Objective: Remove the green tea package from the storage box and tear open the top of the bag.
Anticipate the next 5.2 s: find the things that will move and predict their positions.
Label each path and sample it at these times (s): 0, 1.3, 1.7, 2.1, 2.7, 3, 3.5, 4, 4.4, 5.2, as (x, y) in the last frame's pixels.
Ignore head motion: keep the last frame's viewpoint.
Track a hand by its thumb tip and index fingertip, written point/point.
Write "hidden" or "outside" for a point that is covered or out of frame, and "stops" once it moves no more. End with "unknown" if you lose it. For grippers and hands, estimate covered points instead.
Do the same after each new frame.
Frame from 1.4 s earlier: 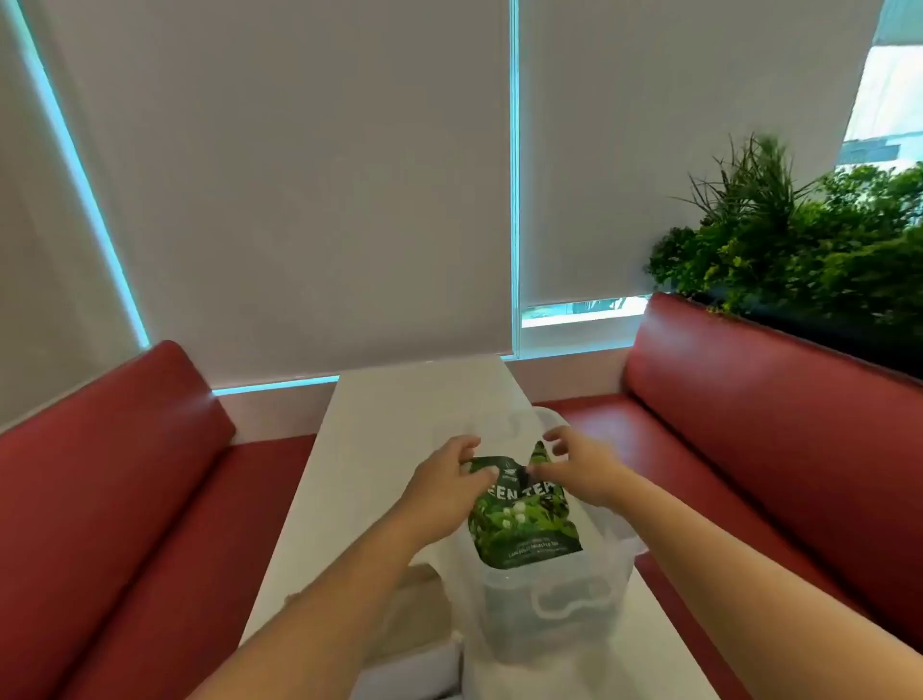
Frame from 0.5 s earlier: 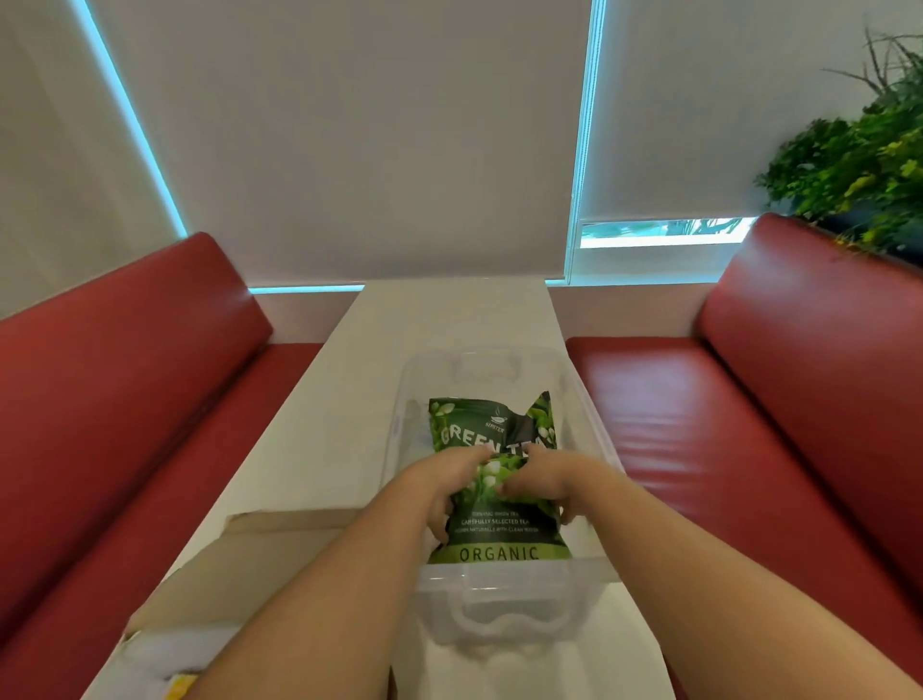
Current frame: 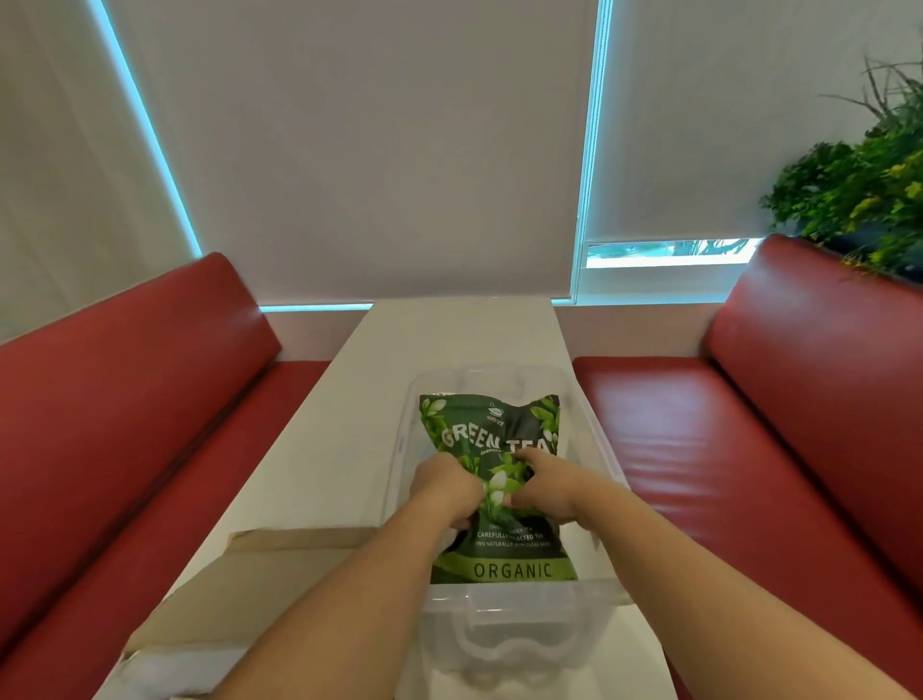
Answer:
green tea pouch: (498, 491) outside outside outside outside hidden hidden hidden hidden hidden
left hand: (476, 493)/(475, 486) outside outside outside outside outside outside outside outside outside
right hand: (507, 498)/(516, 450) outside outside outside outside outside outside outside unknown

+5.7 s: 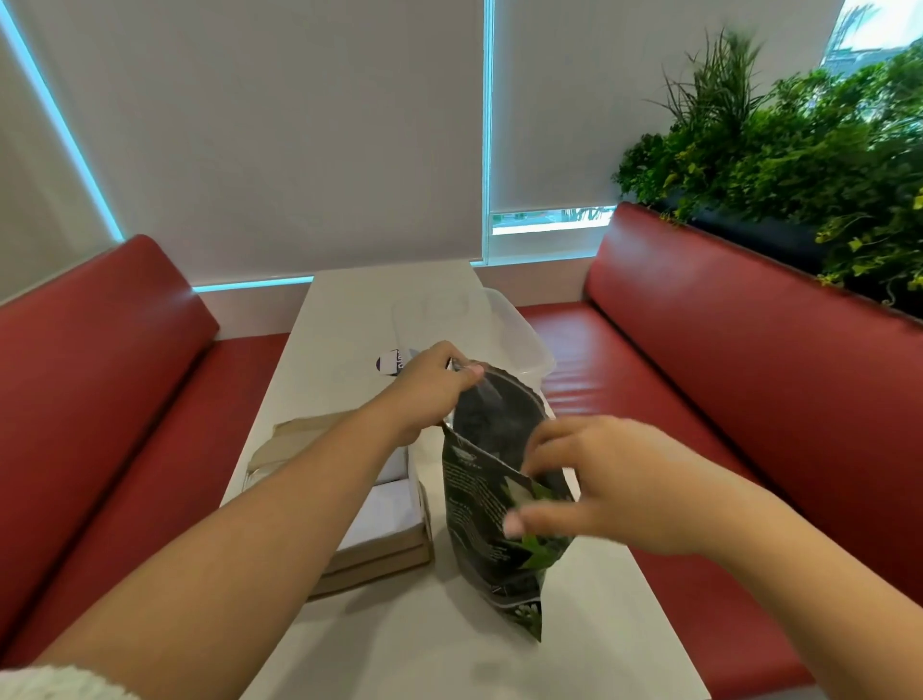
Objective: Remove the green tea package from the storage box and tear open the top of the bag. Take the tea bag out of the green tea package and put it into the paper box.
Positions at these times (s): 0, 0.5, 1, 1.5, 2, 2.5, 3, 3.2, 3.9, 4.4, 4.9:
green tea pouch: (500, 494) (528, 457) (536, 478) (538, 473) (447, 361) (275, 334) (299, 364) (306, 383) stops
left hand: (480, 361)/(476, 370) (483, 348)/(479, 355) (528, 428)/(500, 450) (514, 401)/(505, 430) (403, 249)/(388, 275) (243, 251)/(250, 262) (272, 328)/(284, 329) (277, 365)/(287, 344) (269, 379)/(303, 349) (270, 372)/(304, 342) (266, 368)/(302, 343)
right hand: (509, 523)/(524, 488) (568, 505)/(571, 505) (613, 427)/(560, 438) (599, 411)/(550, 412) (504, 219)/(466, 246) (331, 252)/(301, 255) (345, 359)/(327, 341) (348, 396)/(334, 357) (330, 435)/(320, 420) (311, 418)/(299, 382) (318, 409)/(318, 407)

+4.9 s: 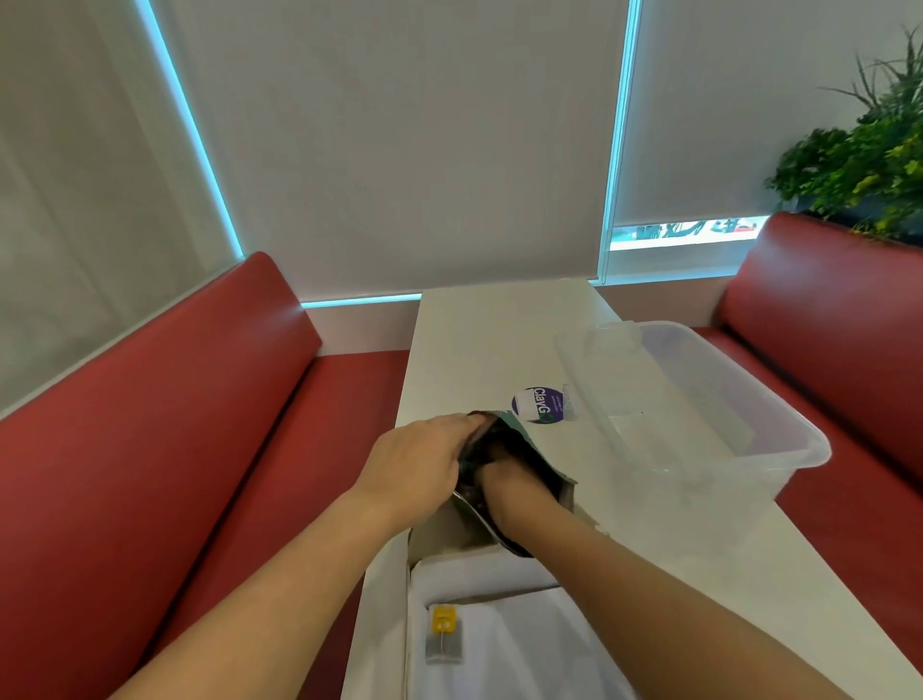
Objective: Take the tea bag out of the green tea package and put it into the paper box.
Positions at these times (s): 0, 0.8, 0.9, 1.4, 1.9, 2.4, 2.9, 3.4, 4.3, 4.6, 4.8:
green tea pouch: (508, 459) (511, 458) (512, 465) (508, 488) (509, 488) (494, 457) (494, 458) (516, 439) (502, 442) (507, 439) (508, 448)
bunch of pyramid tea bags: hidden (529, 559) (528, 603) (517, 635) (531, 653) stops
bunch of pyramid tea bags: hidden hidden hidden hidden hidden hidden hidden hidden (490, 479) (515, 516) (523, 599)
left hand: (452, 441)/(495, 408) (454, 436)/(491, 397) (453, 439)/(490, 400) (454, 460)/(489, 422) (451, 459)/(489, 433) (419, 461)/(470, 422) (443, 457)/(485, 393) (451, 450)/(495, 386) (455, 458)/(494, 396) (455, 456)/(498, 393) (451, 452)/(496, 388)
right hand: (491, 484)/(484, 478) (538, 598)/(526, 578) (537, 637)/(526, 613) (530, 636)/(503, 606) (536, 551)/(535, 548) (549, 471)/(524, 425) (515, 454)/(498, 433) (463, 478)/(465, 446) (505, 467)/(498, 463) (544, 516)/(534, 512) (549, 590)/(544, 590)

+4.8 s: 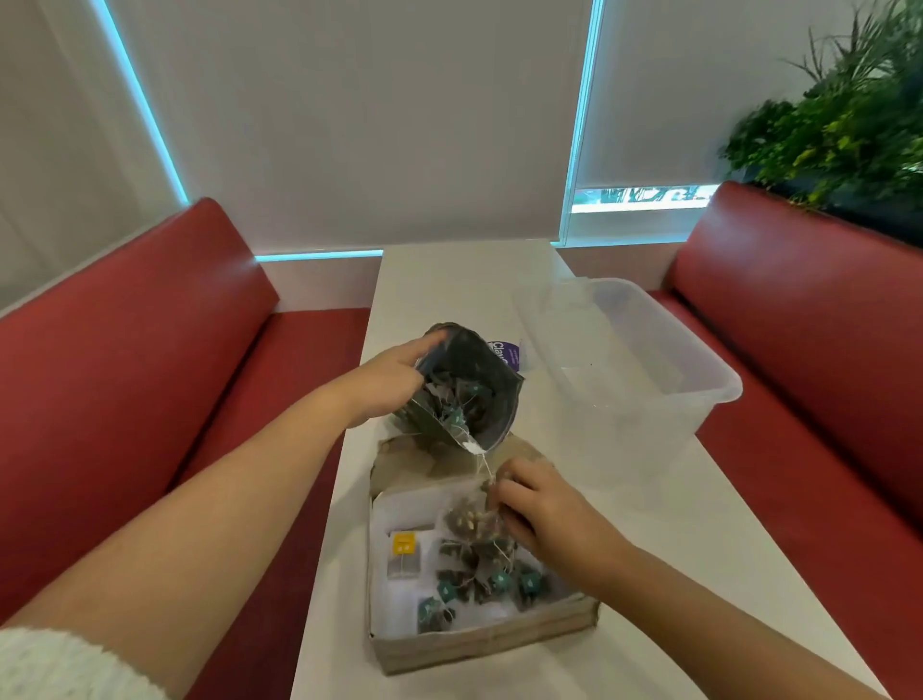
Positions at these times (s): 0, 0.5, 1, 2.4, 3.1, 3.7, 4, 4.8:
bunch of pyramid tea bags: (473, 514) (486, 540) (504, 559) hidden hidden hidden hidden hidden
bunch of pyramid tea bags: hidden hidden hidden hidden (444, 423) (466, 470) (452, 531) (454, 527)
left hand: (411, 392)/(454, 334) (414, 402)/(447, 345) (419, 403)/(455, 346) (414, 403)/(457, 346) (405, 410)/(457, 358) (423, 392)/(464, 341) stops
right hand: (497, 508)/(492, 508) (507, 556)/(492, 535) (473, 466)/(469, 449) (415, 433)/(424, 419) (450, 435)/(429, 395) (475, 522)/(450, 473) (469, 578)/(430, 534) (494, 532)/(468, 518)

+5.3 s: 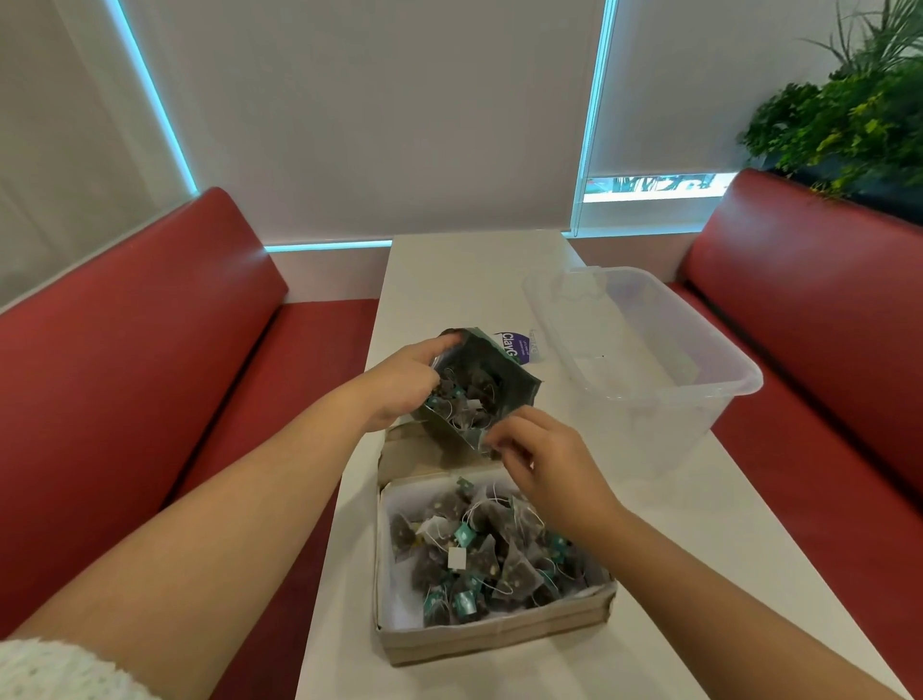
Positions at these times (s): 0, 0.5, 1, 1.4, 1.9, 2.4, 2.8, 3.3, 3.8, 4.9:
bunch of pyramid tea bags: hidden hidden hidden hidden hidden hidden hidden hidden (471, 415) (495, 536)
left hand: (431, 385)/(468, 334) (430, 385)/(468, 335) (430, 386)/(464, 336) (432, 387)/(468, 339) (427, 394)/(470, 343) (427, 392)/(474, 341) (423, 380)/(467, 330) (426, 383)/(473, 336) (447, 383)/(487, 335) (433, 383)/(474, 333)
right hand: (501, 442)/(486, 440) (500, 527)/(492, 494) (484, 550)/(465, 498) (460, 552)/(436, 543) (471, 422)/(455, 409) (442, 405)/(443, 385) (427, 413)/(432, 394) (436, 419)/(434, 407) (505, 440)/(474, 392) (525, 550)/(499, 521)

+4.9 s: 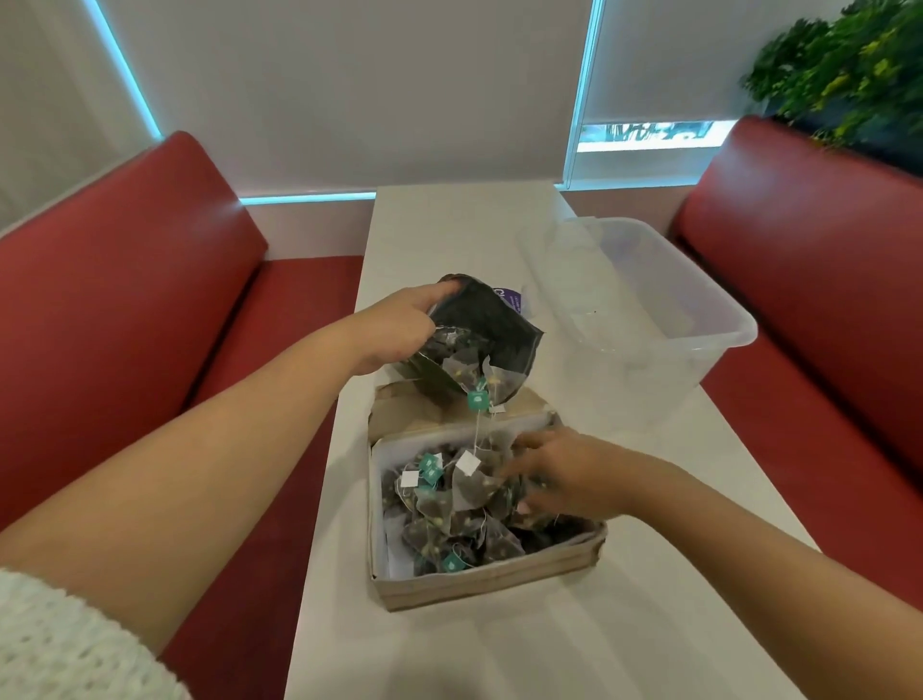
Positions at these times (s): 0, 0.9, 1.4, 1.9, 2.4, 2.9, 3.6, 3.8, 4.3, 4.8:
green tea pouch: (473, 338) (475, 345) (479, 345) (477, 344) (476, 339) (485, 343) (492, 348) (484, 337) (475, 337) (470, 334)
bunch of pyramid tea bags: (486, 381) (489, 390) (487, 381) (471, 379) (475, 468) (419, 524) (425, 510) hidden hidden hidden
left hand: (424, 336)/(466, 284) (425, 340)/(464, 288) (428, 341)/(470, 289) (429, 349)/(475, 299) (421, 340)/(464, 288) (427, 345)/(468, 293) (421, 356)/(474, 302) (414, 348)/(466, 294) stops
right hand: (518, 500)/(491, 473) (533, 486)/(524, 478) (533, 381)/(509, 386) (479, 394)/(466, 392) (480, 503)/(462, 464) (433, 557)/(406, 526) (425, 366)/(425, 357) (419, 363)/(417, 346) (425, 384)/(420, 371) (453, 354)/(450, 346)

